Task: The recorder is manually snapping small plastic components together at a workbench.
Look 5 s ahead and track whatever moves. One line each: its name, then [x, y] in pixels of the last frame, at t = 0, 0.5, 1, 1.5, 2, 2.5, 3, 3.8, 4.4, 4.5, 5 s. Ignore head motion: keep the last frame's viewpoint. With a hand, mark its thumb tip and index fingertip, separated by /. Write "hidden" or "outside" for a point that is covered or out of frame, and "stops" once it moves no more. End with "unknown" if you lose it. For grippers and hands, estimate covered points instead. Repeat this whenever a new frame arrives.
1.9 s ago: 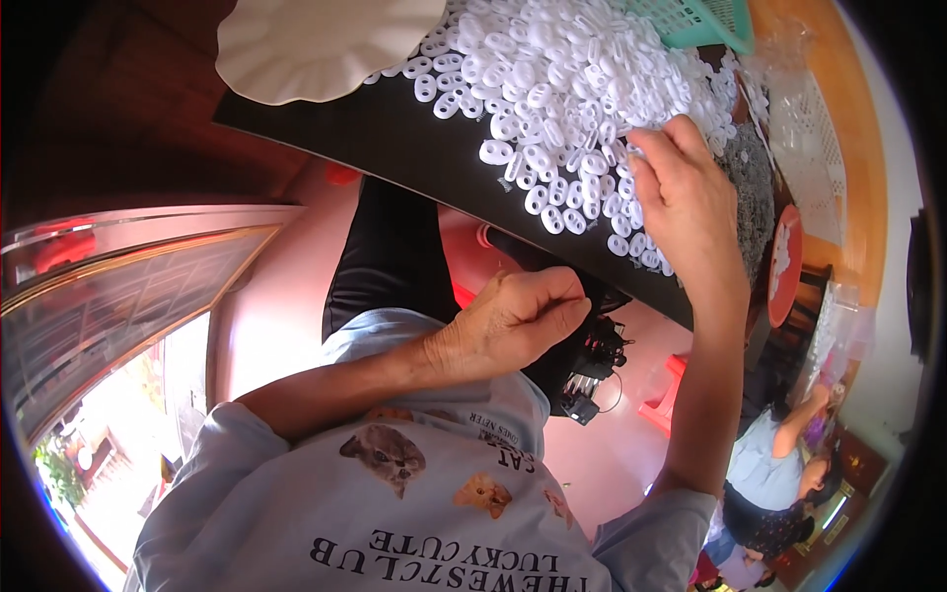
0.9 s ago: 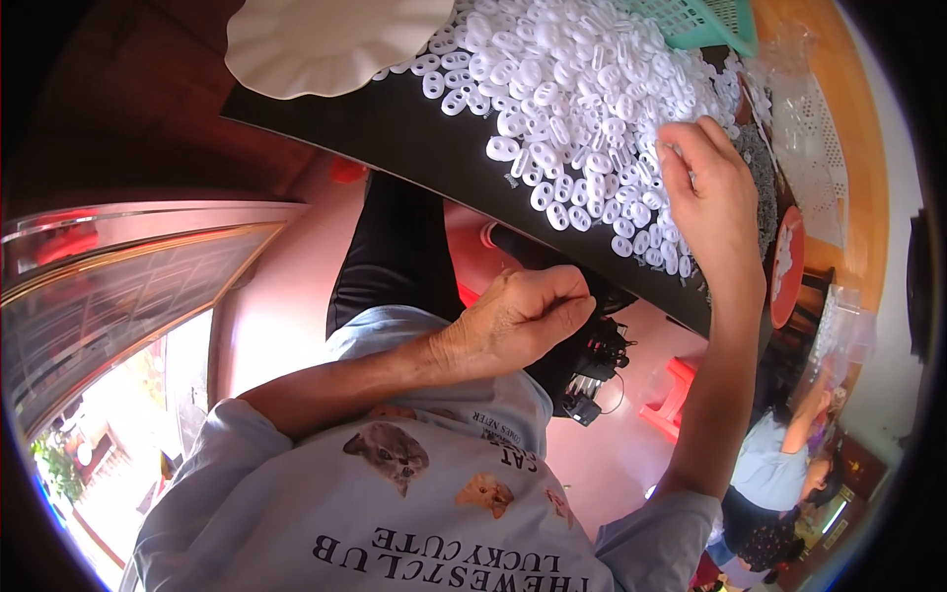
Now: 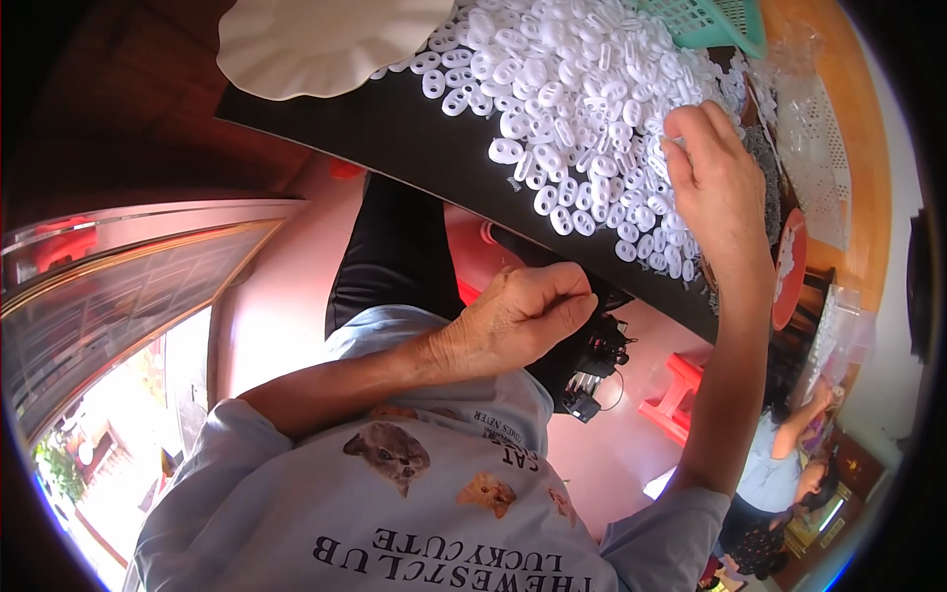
small white two-hole plastic insert: hidden hidden hidden [632, 262] [624, 310] [616, 347] [618, 340] [622, 329] [611, 324] [611, 325] [596, 333]
left hand: [587, 306]/[576, 319] [589, 299]/[579, 312] [599, 298]/[587, 308] [599, 291]/[588, 322] [596, 348]/[585, 350] [610, 350]/[599, 358] [611, 342]/[604, 349] [613, 322]/[617, 339] [602, 335]/[603, 346] [602, 336]/[604, 346] [593, 339]/[592, 353]
right hand: [673, 143]/[678, 138] [657, 156]/[656, 148] [645, 142]/[651, 142] [651, 270]/[655, 265] [612, 341]/[624, 340] [746, 263]/[747, 260] [742, 255]/[745, 255] [640, 327]/[649, 323] [630, 316]/[636, 318] [627, 317]/[633, 319] [608, 323]/[615, 333]

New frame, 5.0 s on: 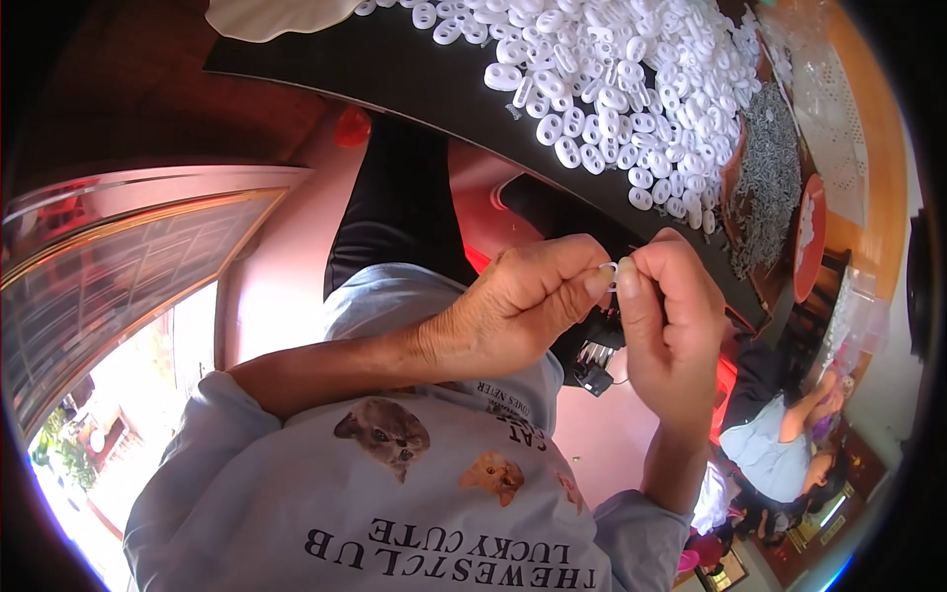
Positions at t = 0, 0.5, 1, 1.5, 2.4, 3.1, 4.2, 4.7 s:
small white two-hole plastic insert: [610, 277] [606, 284] [598, 302] [592, 268] [595, 239] [601, 257] [588, 260] [580, 298]
white oval two-hole plastic shell: [641, 197] [641, 197] [641, 197] [641, 197] [635, 229] [618, 251] [600, 250] [591, 294]
small gray metal spring: hidden hidden hidden [607, 267] [611, 234] [609, 251] hidden hidden
left hand: [606, 282]/[606, 302] [599, 283]/[598, 314] [593, 299]/[585, 326] [585, 271]/[581, 298] [584, 242]/[589, 261] [593, 266]/[596, 283] [583, 266]/[588, 294] [579, 260]/[578, 299]
right hand: [622, 266]/[631, 277] [623, 279]/[632, 284] [607, 282]/[619, 291] [644, 225]/[657, 203] [644, 221]/[643, 223] [634, 240]/[623, 246] [595, 256]/[605, 239] [582, 305]/[595, 274]

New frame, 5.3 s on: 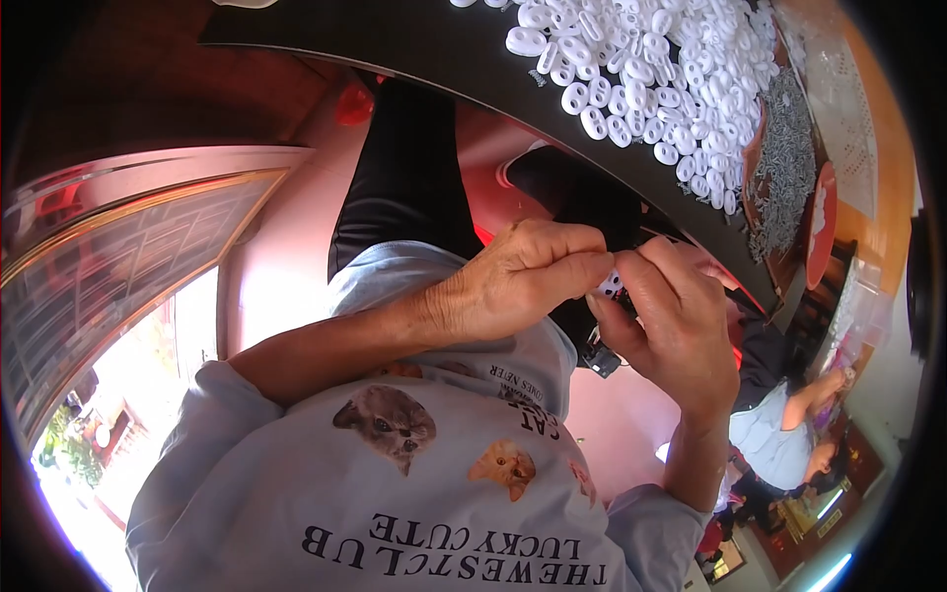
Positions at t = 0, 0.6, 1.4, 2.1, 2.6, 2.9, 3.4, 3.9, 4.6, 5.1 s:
small white two-hole plastic insert: [607, 284] [605, 296] [597, 303] [589, 309] [583, 315] [589, 311] [600, 295] [597, 291] [594, 323] hidden
white oval two-hole plastic shell: [614, 281] [611, 292] [604, 263] [603, 294] [597, 301] [600, 297] [609, 278] [609, 275] [609, 317] [608, 332]
left hand: [602, 267]/[585, 292] [603, 275]/[579, 301] [589, 251]/[587, 282] [592, 287]/[580, 310] [588, 297]/[563, 316] [589, 292]/[579, 310] [591, 271]/[593, 291] [592, 270]/[596, 282] [596, 297]/[590, 322] [587, 338]/[588, 334]
right hand: [607, 294]/[631, 278] [607, 310]/[624, 287] [588, 287]/[604, 288] [592, 311]/[608, 315] [586, 320]/[600, 322] [596, 304]/[604, 312] [614, 289]/[609, 308] [615, 288]/[602, 301] [564, 333]/[616, 291] [550, 336]/[608, 308]

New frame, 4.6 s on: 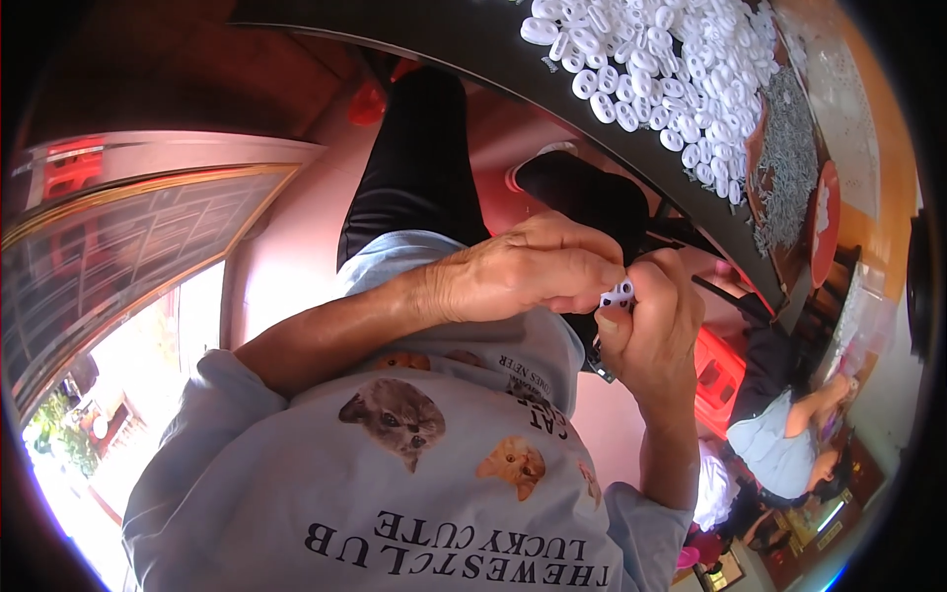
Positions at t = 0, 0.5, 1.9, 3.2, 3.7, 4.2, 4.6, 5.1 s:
small white two-hole plastic insert: [608, 299] hidden [637, 286] hidden hidden hidden hidden hidden
small white two-hole plastic insert: hidden hidden hidden hidden hidden hidden [666, 64] [675, 137]
left hand: [611, 271]/[604, 300] [601, 313]/[602, 313] [618, 239]/[597, 271] unknown
right hand: [579, 308]/[628, 269] [564, 314]/[621, 287] [644, 276]/[637, 284] [772, 187]/[775, 172] [707, 100]/[702, 80] [699, 74]/[697, 57] [679, 79]/[680, 63] [688, 146]/[690, 138]

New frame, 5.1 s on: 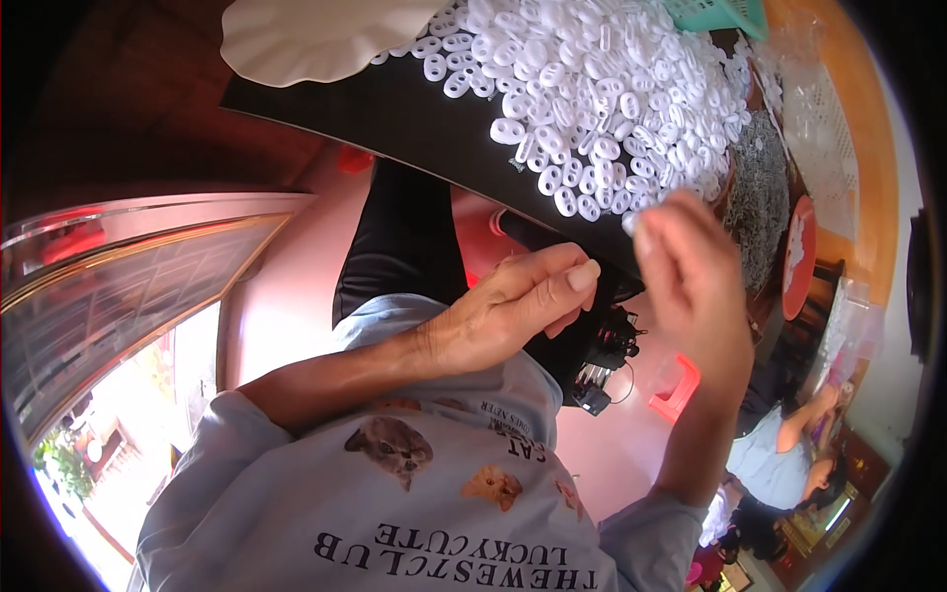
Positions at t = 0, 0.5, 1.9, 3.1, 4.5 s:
small white two-hole plastic insert: [632, 223] [575, 340] hidden [597, 341] [615, 325]
left hand: [587, 283]/[587, 311] [573, 321]/[554, 354] [590, 337]/[575, 343] [592, 346]/[587, 349] [613, 318]/[629, 325]
right hand: [643, 232]/[646, 224] [576, 341]/[598, 340] [595, 349]/[599, 348] [753, 244]/[754, 231] [685, 300]/[692, 301]

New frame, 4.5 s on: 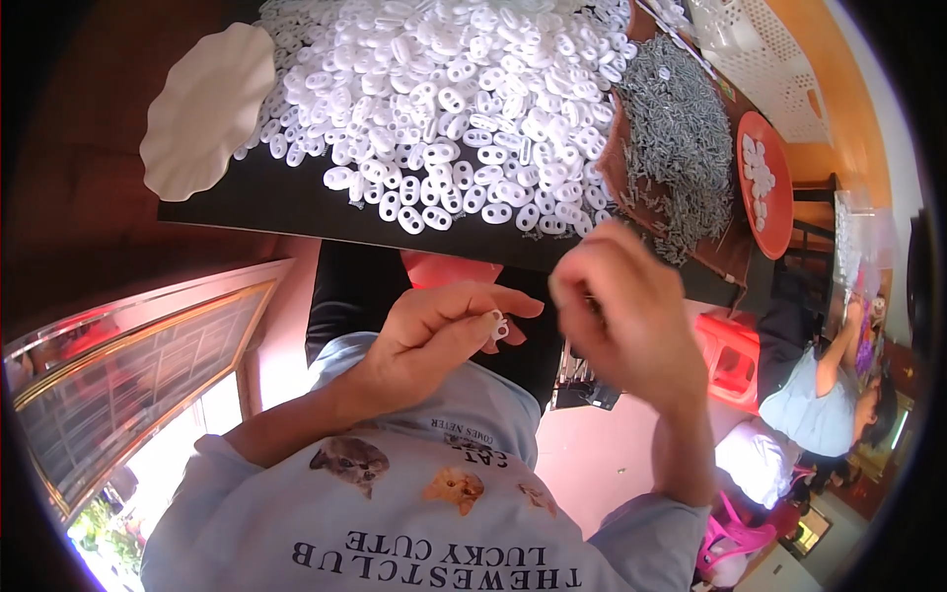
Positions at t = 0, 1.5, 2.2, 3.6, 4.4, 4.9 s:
small white two-hole plastic insert: [499, 326] [556, 321] [510, 306] [502, 311] stops
left hand: [491, 320]/[521, 322] [546, 321]/[569, 330] [497, 308]/[509, 327] [493, 315]/[499, 329] stops
right hand: [576, 279]/[576, 279] [689, 162]/[694, 169] [683, 152]/[683, 167] [664, 187]/[668, 182] [669, 193]/[670, 182] [676, 191]/[677, 180]

